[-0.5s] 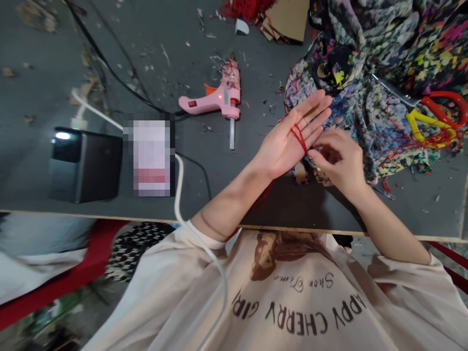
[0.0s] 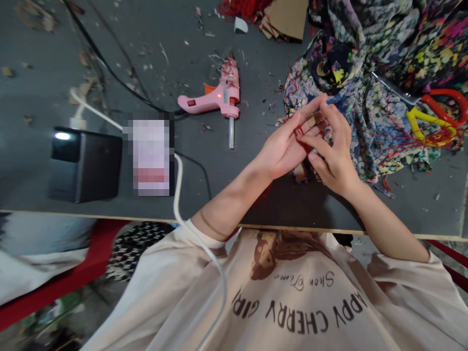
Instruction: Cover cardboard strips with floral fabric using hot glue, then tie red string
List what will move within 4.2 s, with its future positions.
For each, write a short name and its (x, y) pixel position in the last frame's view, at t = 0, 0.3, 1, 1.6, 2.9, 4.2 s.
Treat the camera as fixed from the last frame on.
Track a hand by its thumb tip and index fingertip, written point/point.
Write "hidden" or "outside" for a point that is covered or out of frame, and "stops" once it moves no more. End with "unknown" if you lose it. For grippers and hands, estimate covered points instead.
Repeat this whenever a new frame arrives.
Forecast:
red string: (300, 134) (300, 138) (300, 138) (301, 139) (309, 145) (319, 165)
left hand: (293, 113)/(319, 89) (291, 110)/(314, 90) (278, 108)/(297, 78) (281, 107)/(301, 81) (319, 129)/(343, 122) (328, 134)/(352, 142)
right hand: (311, 152)/(296, 138) (315, 146)/(301, 145) (317, 138)/(308, 152) (319, 135)/(312, 157) (301, 155)/(301, 147) (326, 187)/(337, 201)

